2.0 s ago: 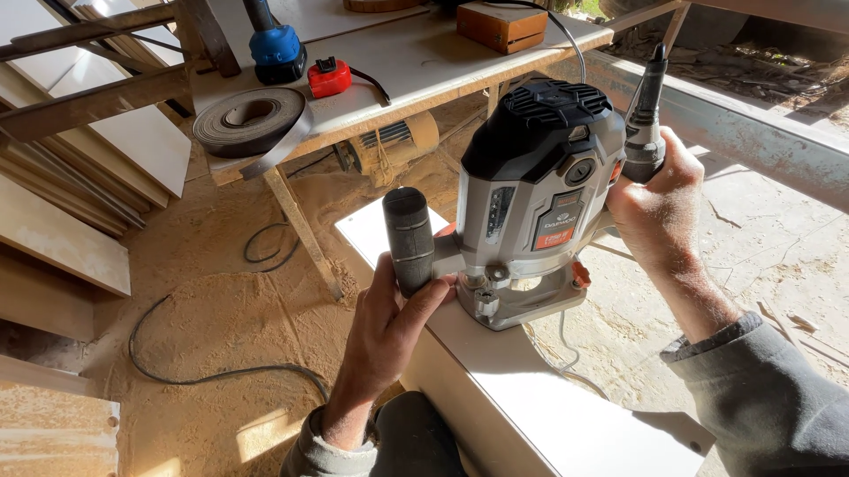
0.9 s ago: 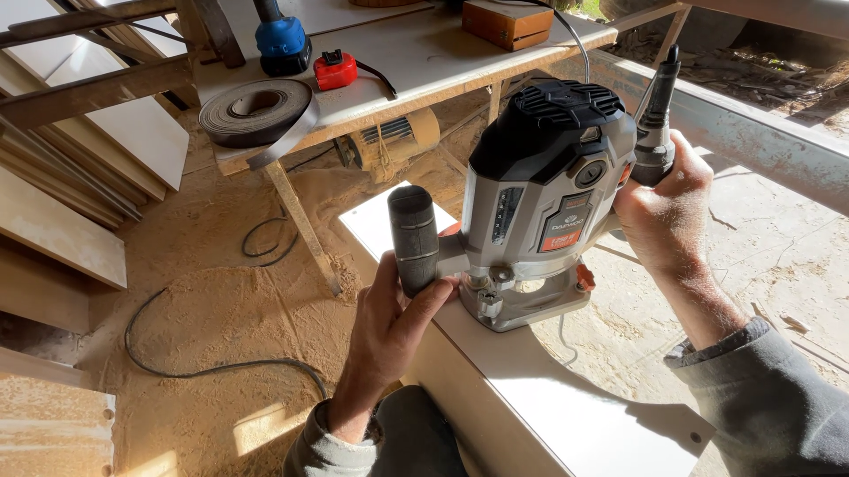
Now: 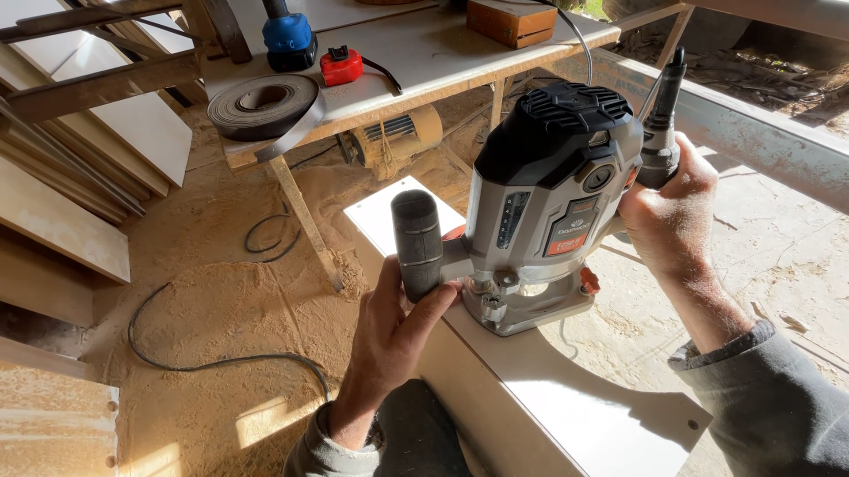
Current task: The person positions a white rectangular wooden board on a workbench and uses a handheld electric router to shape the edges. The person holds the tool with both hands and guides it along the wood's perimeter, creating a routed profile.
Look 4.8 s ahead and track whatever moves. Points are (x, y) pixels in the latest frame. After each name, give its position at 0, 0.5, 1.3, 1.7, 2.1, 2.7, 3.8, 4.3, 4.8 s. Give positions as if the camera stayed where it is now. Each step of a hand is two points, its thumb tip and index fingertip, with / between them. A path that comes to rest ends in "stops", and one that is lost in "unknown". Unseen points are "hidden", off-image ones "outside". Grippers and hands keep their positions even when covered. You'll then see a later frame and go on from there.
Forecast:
grey and black electric router: (549, 203) (551, 205) (555, 215) (560, 221) (562, 228) (578, 238) (550, 190) stops
left hand: (446, 287)/(431, 272) (446, 289)/(432, 277) (451, 301)/(434, 288) (452, 309)/(436, 294) (454, 317)/(438, 302) (467, 330)/(448, 309) (451, 266)/(442, 253) (453, 268)/(441, 257) (454, 268)/(440, 260)
right hand: (637, 175)/(630, 150) (642, 180)/(633, 153) (646, 185)/(641, 168) (654, 192)/(645, 175) (658, 196)/(652, 181) (671, 204)/(666, 176) (642, 164)/(645, 149) (643, 165)/(646, 148) (641, 166)/(641, 142)

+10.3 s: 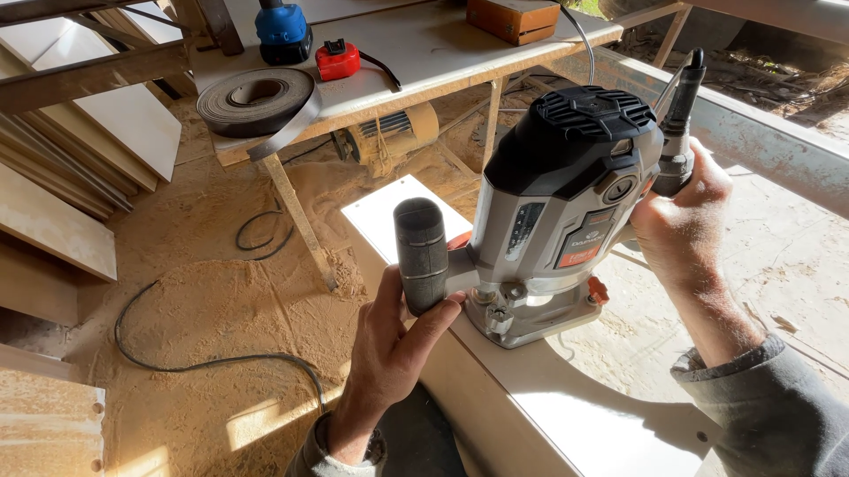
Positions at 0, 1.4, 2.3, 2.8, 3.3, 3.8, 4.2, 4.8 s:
grey and black electric router: (561, 211) (563, 227) (577, 244) (558, 212) stops
left hand: (452, 301)/(432, 284) (452, 321)/(436, 303) (462, 336)/(444, 314) (458, 293)/(447, 271) (449, 289)/(437, 272) (453, 290)/(433, 280) stops
right hand: (637, 174)/(639, 148) (657, 197)/(650, 168) (673, 215)/(663, 185) (655, 177)/(656, 159) (649, 173)/(645, 163) (632, 168)/(634, 146) stops

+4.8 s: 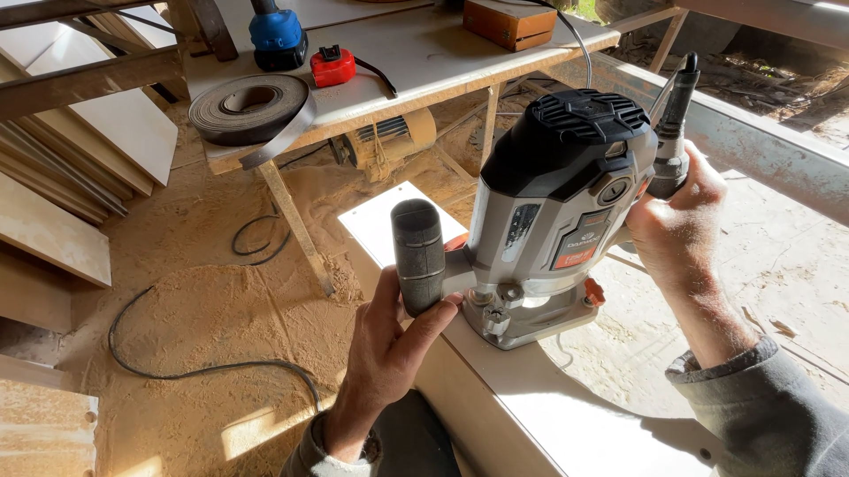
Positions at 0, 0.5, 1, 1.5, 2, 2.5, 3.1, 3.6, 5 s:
grey and black electric router: (557, 213) (558, 216) (558, 220) (559, 224) (560, 233) (562, 239) (577, 254) (574, 237) (551, 217)
left hand: (450, 301)/(428, 289) (448, 306)/(427, 293) (449, 313)/(427, 299) (446, 319)/(427, 301) (449, 329)/(431, 310) (453, 335)/(433, 319) (461, 351)/(443, 329) (468, 335)/(455, 309) (447, 307)/(425, 295)
right hand: (635, 178)/(634, 150) (635, 179)/(635, 153) (639, 184)/(637, 156) (644, 189)/(637, 162) (654, 203)/(643, 172) (657, 205)/(650, 176) (678, 225)/(664, 187) (674, 205)/(667, 184) (641, 187)/(636, 160)

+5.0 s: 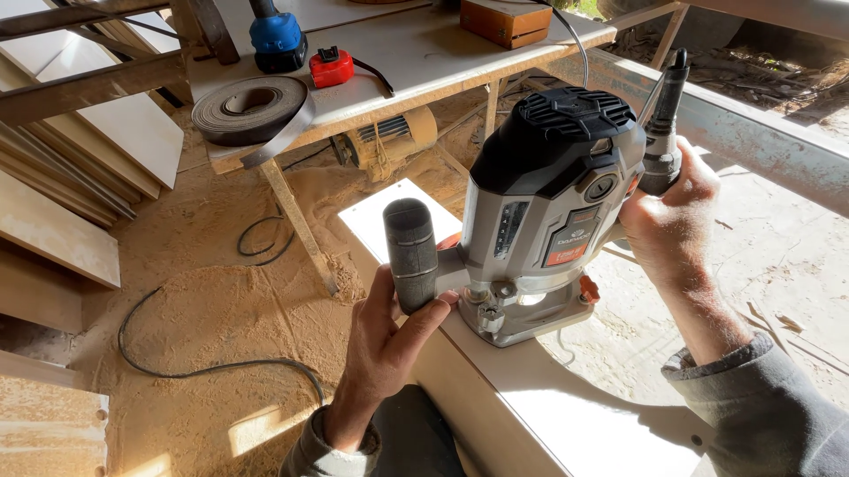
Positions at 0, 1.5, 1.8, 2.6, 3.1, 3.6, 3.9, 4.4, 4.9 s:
grey and black electric router: (547, 209) (552, 220) (553, 226) (559, 239) (571, 251) (579, 257) (590, 267) (608, 289) (613, 278)
left hand: (444, 298)/(424, 287) (446, 316)/(437, 296) (449, 323)/(440, 302) (449, 337)/(443, 315) (454, 346)/(441, 317) (462, 354)/(448, 325) (470, 366)/(455, 335) (483, 391)/(462, 364) (489, 384)/(469, 348)
right hand: (636, 179)/(631, 152) (631, 184)/(630, 161) (643, 189)/(637, 164) (658, 204)/(648, 178) (677, 218)/(663, 191) (685, 225)/(676, 189) (695, 231)/(687, 204) (720, 254)/(709, 223) (724, 243)/(715, 220)

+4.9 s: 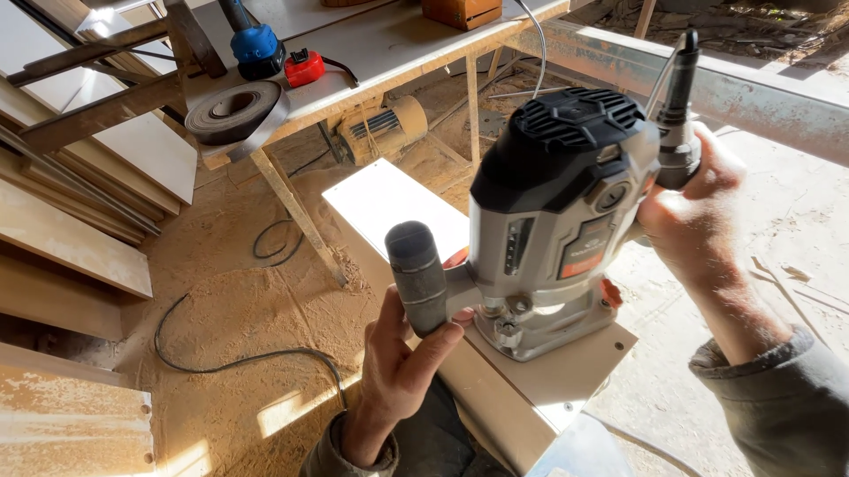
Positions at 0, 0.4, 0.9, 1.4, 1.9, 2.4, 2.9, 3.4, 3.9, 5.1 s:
grey and black electric router: (557, 219) (515, 200) (512, 205) (514, 207) (520, 210) (535, 222) (559, 239) (602, 257) (538, 216) (520, 210)
left hand: (451, 323)/(437, 296) (420, 295)/(409, 255) (413, 299)/(404, 271) (414, 300)/(405, 273) (420, 305)/(410, 277) (430, 319)/(419, 292) (447, 344)/(431, 321) (483, 370)/(463, 334) (438, 316)/(425, 283) (422, 306)/(410, 278)
right hand: (660, 176)/(649, 155) (612, 157)/(607, 133) (610, 165)/(599, 135) (611, 167)/(599, 138) (617, 170)/(605, 141) (633, 178)/(622, 148) (658, 192)/(650, 160) (691, 201)/(692, 166) (635, 170)/(629, 144) (617, 171)/(605, 138)

